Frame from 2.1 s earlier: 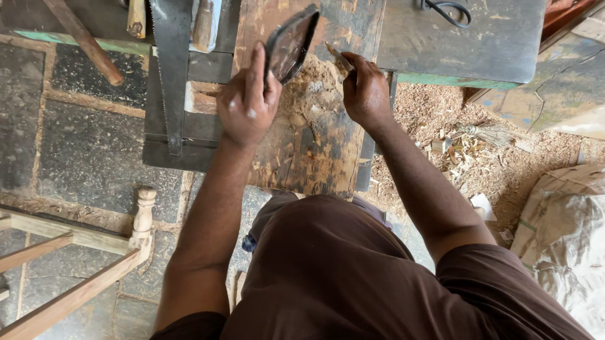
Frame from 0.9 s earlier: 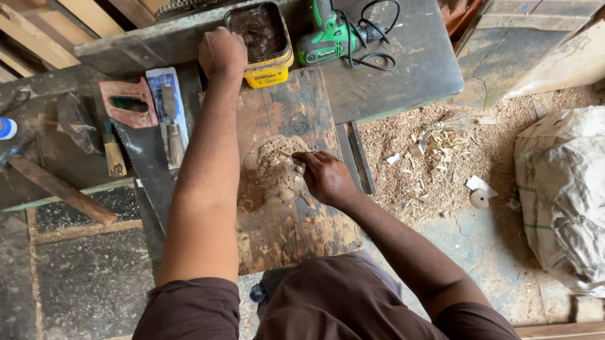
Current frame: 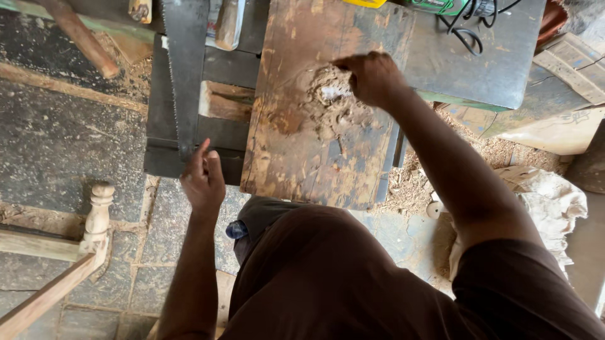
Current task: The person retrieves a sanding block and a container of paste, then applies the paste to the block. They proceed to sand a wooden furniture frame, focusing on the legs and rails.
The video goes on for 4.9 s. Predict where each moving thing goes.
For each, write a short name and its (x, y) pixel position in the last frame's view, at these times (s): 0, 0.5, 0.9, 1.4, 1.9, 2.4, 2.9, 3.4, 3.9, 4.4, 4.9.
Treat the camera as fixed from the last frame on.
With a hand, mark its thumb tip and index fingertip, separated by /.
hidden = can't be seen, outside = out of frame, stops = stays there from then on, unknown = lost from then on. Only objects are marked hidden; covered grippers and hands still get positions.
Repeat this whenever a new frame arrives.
flat black-gripped putty scraper: (338, 65) (314, 111) (335, 100) (346, 64) (404, 139) (396, 81) (342, 85) (341, 47) (318, 107) (332, 109) (360, 56)
lump of beige wood putty: (327, 97) (322, 85) (321, 100) (334, 102) (362, 107) (356, 81) (336, 92) (333, 94) (326, 91) (340, 88) (338, 88)
left hand: (211, 150)/(207, 139) (241, 161)/(241, 148) (278, 163)/(267, 144) (287, 157)/(279, 135) (290, 165)/(287, 146) (289, 168)/(287, 144) (284, 159)/(277, 136) (270, 148)/(256, 125) (267, 158)/(251, 129) (270, 155)/(253, 130) (277, 164)/(264, 134)
right hand: (355, 72)/(335, 64) (339, 122)/(310, 129) (356, 100)/(320, 97) (364, 78)/(346, 65) (400, 129)/(403, 128) (397, 69)/(396, 67) (351, 102)/(334, 84) (342, 49)/(343, 48) (341, 120)/(322, 130) (343, 114)/(317, 98) (371, 66)/(357, 64)

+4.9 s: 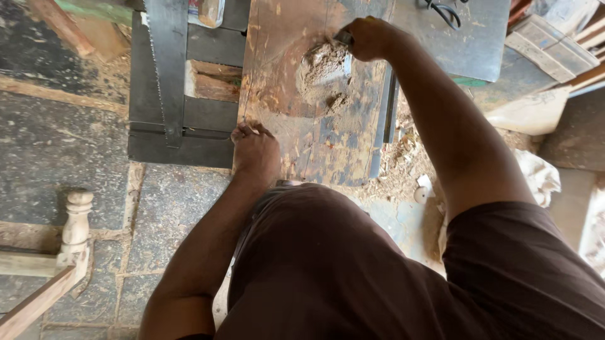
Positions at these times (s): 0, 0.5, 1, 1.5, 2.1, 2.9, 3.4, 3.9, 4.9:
flat black-gripped putty scraper: (343, 37) (369, 96) (343, 62) (346, 37) (354, 57) (374, 53) (360, 76) (345, 76) (343, 48)
lump of beige wood putty: (324, 68) (341, 77) (330, 66) (333, 70) (335, 64) (344, 71) (342, 66) (342, 55) (335, 67)
left hand: (268, 149)/(252, 120) (284, 153)/(279, 130) (279, 154)/(276, 129) (270, 149)/(267, 123) (267, 150)/(264, 123) (271, 156)/(268, 127) (281, 156)/(276, 128) (276, 156)/(274, 128) (272, 157)/(268, 128)
right hand: (355, 46)/(341, 46) (365, 81)/(367, 80) (354, 79)/(346, 60) (356, 43)/(342, 32) (367, 77)/(340, 87) (368, 55)/(363, 52) (363, 68)/(364, 61) (350, 95)/(341, 71) (350, 78)/(329, 66)

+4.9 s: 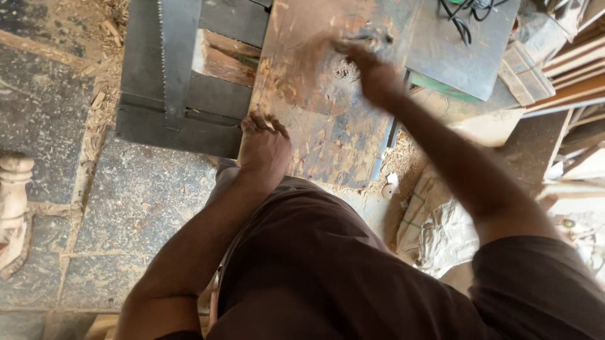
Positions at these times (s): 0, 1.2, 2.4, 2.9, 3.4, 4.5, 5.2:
flat black-gripped putty scraper: (357, 42) (344, 113) (381, 32) (381, 63) (374, 61) (345, 74) (359, 28)
lump of beige wood putty: (346, 60) (340, 75) (338, 77) (341, 79) (351, 60) (332, 62) (341, 69)
left hand: (272, 147)/(270, 116) (275, 143)/(271, 115) (273, 144)/(269, 114) (276, 145)/(272, 116) (288, 150)/(287, 123) (275, 139)/(271, 110) (273, 141)/(265, 108)
right hand: (359, 75)/(339, 58) (347, 134)/(334, 114) (378, 38)/(380, 34) (382, 70)/(371, 60) (382, 49)/(375, 48) (369, 100)/(347, 103) (350, 19)/(347, 24)

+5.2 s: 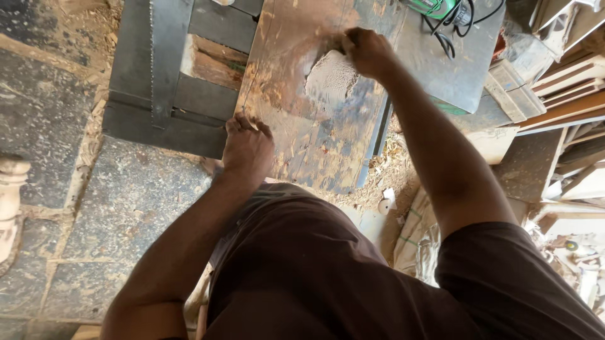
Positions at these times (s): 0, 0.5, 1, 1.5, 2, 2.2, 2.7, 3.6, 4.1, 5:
flat black-gripped putty scraper: (348, 42) (340, 59) (360, 44) (361, 111) (340, 47) (327, 95) (302, 43) (356, 50) (341, 85) (326, 76)
lump of beige wood putty: (331, 79) (339, 83) (330, 78) (338, 90) (335, 47) (325, 61) (321, 71) (331, 74) (337, 72) (320, 80)
left hand: (261, 146)/(255, 114) (262, 147)/(257, 118) (243, 125)/(241, 110) (246, 135)/(253, 134) (262, 142)/(264, 141) (262, 141)/(264, 140) (255, 138)/(257, 136) stops
right hand: (338, 33)/(337, 38) (349, 77)/(339, 65) (363, 49)/(352, 36) (361, 101)/(359, 98) (356, 49)/(356, 26) (333, 104)/(319, 81) (318, 46)/(301, 35) (352, 52)/(349, 53) (337, 103)/(326, 90) (337, 85)/(327, 75)

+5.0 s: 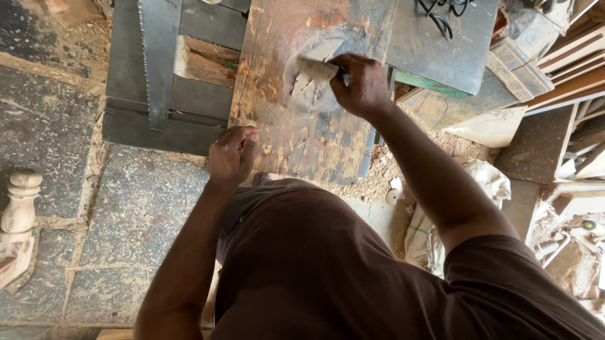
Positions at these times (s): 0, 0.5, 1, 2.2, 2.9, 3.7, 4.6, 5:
flat black-gripped putty scraper: (321, 68) (365, 24) (326, 96) (324, 91) (362, 72) (71, 134) outside outside
lump of beige wood putty: (315, 72) (318, 79) (308, 70) (317, 68) (349, 63) (46, 130) outside outside
left hand: (255, 133)/(254, 132) (254, 133)/(254, 131) (258, 132)/(256, 129) (256, 122)/(248, 123) (209, 203)/(208, 202) (126, 282)/(136, 282) outside outside
right hand: (333, 76)/(322, 67) (372, 37)/(358, 19) (341, 98)/(327, 91) (334, 105)/(318, 96) (372, 77)/(362, 56) (94, 136)/(74, 122) unknown

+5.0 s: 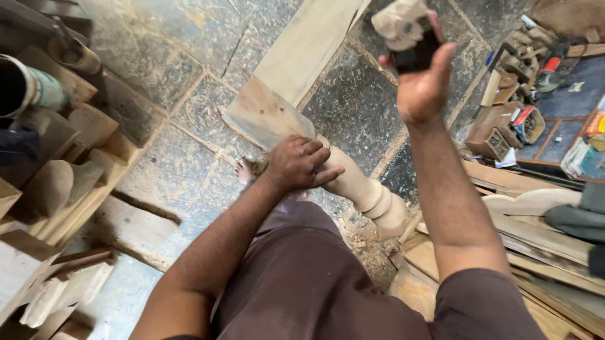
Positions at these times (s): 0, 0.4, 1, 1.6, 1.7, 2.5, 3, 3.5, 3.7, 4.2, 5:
flat black-gripped putty scraper: (408, 40) (369, 48) (359, 57) (379, 39) (382, 43) (320, 116) (267, 130) (310, 137) (325, 71) (303, 94) (468, 155)
lump of beige wood putty: (400, 22) (360, 24) (344, 52) hidden hidden hidden hidden hidden hidden hidden (463, 139)
left hand: (340, 169)/(321, 159) (346, 182)/(325, 172) (349, 188)/(329, 174) (351, 187)/(329, 173) (352, 186)/(330, 171) (351, 194)/(337, 176) (357, 197)/(338, 186) (273, 216)/(259, 215) (238, 209)/(236, 219) (217, 213)/(213, 222) (216, 178)/(238, 179)
right hand: (441, 51)/(421, 16) (360, 76)/(358, 52) (365, 67)/(350, 58) (380, 62)/(365, 52) (384, 68)/(367, 59) (327, 126)/(306, 110) (275, 142)/(265, 116) (329, 139)/(307, 122) (333, 81)/(325, 68) (307, 120)/(297, 93) (484, 158)/(471, 142)

